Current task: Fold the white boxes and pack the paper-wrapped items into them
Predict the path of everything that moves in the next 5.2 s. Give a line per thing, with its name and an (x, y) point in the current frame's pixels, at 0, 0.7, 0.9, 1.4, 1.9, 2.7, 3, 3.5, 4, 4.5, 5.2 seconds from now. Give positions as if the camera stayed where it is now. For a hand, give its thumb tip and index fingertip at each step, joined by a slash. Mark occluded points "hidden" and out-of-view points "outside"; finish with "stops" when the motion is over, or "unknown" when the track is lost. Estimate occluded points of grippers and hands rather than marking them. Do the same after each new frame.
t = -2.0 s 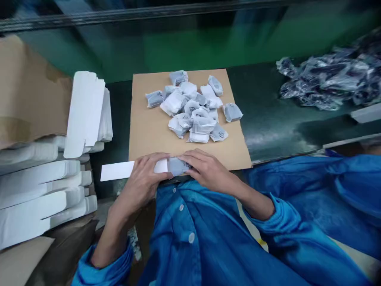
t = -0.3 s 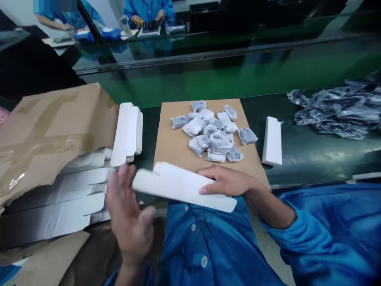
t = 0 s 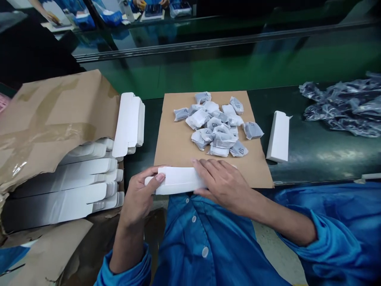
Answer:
white cardboard box: (186, 180) (200, 146) (172, 173) (179, 187) (180, 189) (177, 185) (168, 180) (170, 169) (173, 166) (166, 182) (166, 182)
paper-wrapped item: (181, 114) (181, 114) (181, 114) (181, 114) (181, 114) (181, 114) (181, 114) (178, 121) (214, 164) (207, 171) hidden
left hand: (163, 172)/(166, 170) (161, 184)/(144, 154) (188, 170)/(158, 151) (188, 184)/(178, 167) (191, 182)/(164, 153) (187, 180)/(171, 151) (167, 159)/(153, 147) (154, 145)/(151, 140) (179, 183)/(194, 172) (181, 182)/(197, 180) (182, 183)/(198, 178)
right hand: (197, 188)/(192, 159) (200, 171)/(203, 151) (183, 195)/(182, 166) (193, 139)/(187, 148) (179, 165)/(177, 164) (182, 171)/(177, 168) (169, 141)/(163, 134) (184, 127)/(174, 114) (220, 173)/(215, 158) (216, 175)/(206, 164) (197, 175)/(195, 154)

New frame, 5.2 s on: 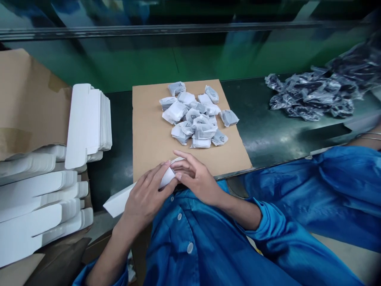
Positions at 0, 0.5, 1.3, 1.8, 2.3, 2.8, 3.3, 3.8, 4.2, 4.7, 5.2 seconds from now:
white cardboard box: (140, 191) (258, 126) (252, 131) (252, 131) (252, 131) hidden hidden hidden hidden hidden hidden
white cardboard box: (83, 125) (83, 125) (155, 135) (174, 172) (179, 149) (165, 187) (167, 192) (166, 196) (166, 197) (175, 196) (164, 169)
paper-wrapped item: (229, 118) (229, 118) (229, 118) (229, 118) (229, 118) (229, 118) (229, 118) (229, 118) (229, 118) (229, 118) (236, 121)
left hand: (161, 186)/(177, 178) (131, 153)/(93, 129) (174, 191)/(152, 173) (146, 178)/(150, 172) (124, 187)/(115, 164) (171, 176)/(154, 159) (178, 179)/(153, 160) (178, 182)/(151, 152) (178, 182)/(153, 152) (179, 178)/(156, 152) (158, 173)/(162, 154)
right hand: (175, 176)/(172, 154) (271, 103)/(270, 84) (151, 151)/(150, 148) (178, 183)/(168, 159) (187, 159)/(185, 141) (170, 179)/(160, 167) (162, 169)/(162, 166) (165, 167)/(163, 168) (168, 165)/(165, 167) (170, 181)/(162, 168) (237, 127)/(233, 119)

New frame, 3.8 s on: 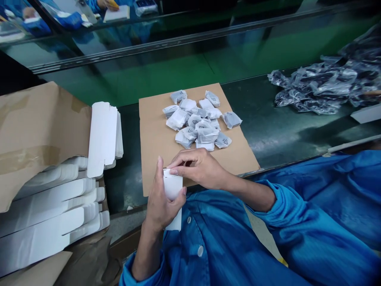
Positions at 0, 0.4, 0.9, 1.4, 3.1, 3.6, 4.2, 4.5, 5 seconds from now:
white cardboard box: (173, 199) (173, 200) (183, 199) (170, 173) (272, 123) (261, 126) stops
white cardboard box: (102, 139) (102, 139) (102, 139) (102, 139) (99, 135) (174, 134) (185, 177) (179, 167) (168, 190)
paper-wrapped item: (232, 120) (232, 120) (232, 120) (241, 121) hidden hidden hidden hidden hidden
left hand: (184, 185)/(158, 157) (184, 185)/(160, 157) (185, 182)/(162, 157) (165, 177)/(168, 159) (106, 152)/(105, 142) (174, 187)/(164, 171) (160, 180)/(161, 174) (146, 180)/(143, 167) (175, 178)/(158, 163)
right hand: (169, 171)/(167, 172) (172, 169)/(170, 171) (175, 184)/(167, 172) (242, 127)/(238, 120) (271, 90)/(275, 86) (166, 160)/(162, 153) (188, 187)/(178, 168) (195, 172)/(186, 157) (175, 188)/(167, 171)

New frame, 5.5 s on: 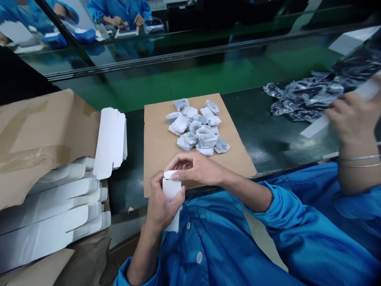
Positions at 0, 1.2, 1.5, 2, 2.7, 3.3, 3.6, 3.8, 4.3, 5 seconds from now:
white cardboard box: (172, 199) (162, 178) (172, 189) (165, 180) (161, 186) (158, 185) (158, 184) (164, 179) (263, 130) (251, 134)
white cardboard box: (108, 142) (108, 142) (108, 142) (108, 142) (108, 142) (108, 142) (108, 142) (108, 142) (107, 136) (173, 145)
paper-wrapped item: (179, 125) (176, 126) (208, 167) (216, 167) (195, 168) (190, 168) hidden hidden hidden hidden
left hand: (180, 185)/(167, 172) (145, 156)/(141, 152) (150, 163)/(149, 155) (176, 185)/(173, 166) (173, 186)/(187, 172) (171, 186)/(192, 180) (173, 185)/(190, 177) (191, 179)/(201, 168) (113, 153)/(109, 144) (192, 193)/(172, 169)
right hand: (169, 178)/(168, 172) (183, 119)/(176, 121) (212, 172)/(207, 164) (220, 171)/(214, 158) (199, 173)/(193, 163) (195, 169)/(185, 163) (194, 176)/(183, 157) (192, 165)/(191, 146) (265, 96)/(269, 91) (181, 154)/(179, 153)

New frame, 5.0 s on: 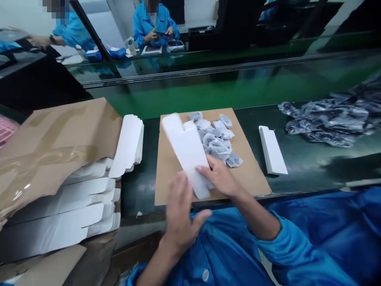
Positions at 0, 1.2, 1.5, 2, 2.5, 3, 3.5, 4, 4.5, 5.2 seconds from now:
white cardboard box: (188, 154) (199, 191) (200, 195) (201, 203) (173, 185) (185, 205) (188, 206) (190, 207) (178, 207) (177, 179)
paper-wrapped item: (188, 128) (188, 128) (188, 128) (188, 128) (188, 128) (188, 128) (188, 128) (188, 128) (188, 128) (222, 182)
left hand: (204, 204)/(188, 177) (171, 189)/(173, 187) (173, 192)/(175, 191) (173, 196)/(178, 195) (191, 188)/(154, 170) (194, 203)/(185, 183) (197, 198)/(168, 171) (197, 202)/(183, 171) (184, 183)/(167, 164) (186, 196)/(206, 192)
right hand: (195, 164)/(193, 162) (207, 196)/(201, 177) (209, 203)/(204, 180) (217, 202)/(207, 189) (188, 212)/(188, 184) (198, 152)/(195, 164) (184, 184)/(183, 182) (190, 193)/(189, 188) (174, 173)/(168, 168) (225, 184)/(220, 176)

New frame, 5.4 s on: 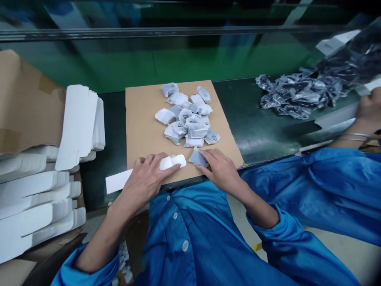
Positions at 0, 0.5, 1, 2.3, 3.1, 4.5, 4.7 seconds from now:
white cardboard box: (143, 175) (139, 177) (151, 163) (266, 123) stops
white cardboard box: (76, 126) (76, 126) (76, 126) (65, 115) (117, 97) (159, 175) (159, 184)
flat white cardboard box: hidden hidden hidden hidden (105, 131) (125, 134) (125, 134)
paper-wrapped item: (199, 158) (176, 165) hidden hidden hidden hidden hidden
left hand: (160, 171)/(180, 163) (161, 177)/(178, 178) (164, 153)/(161, 122) (52, 130)/(47, 122) (126, 147)/(117, 133) (172, 175)/(141, 153) (175, 180)/(142, 153)
right hand: (199, 166)/(198, 151) (177, 168)/(167, 157) (169, 148)/(167, 124) (236, 74)/(227, 70) (118, 108)/(124, 116) (169, 185)/(166, 156) (162, 185)/(154, 163)

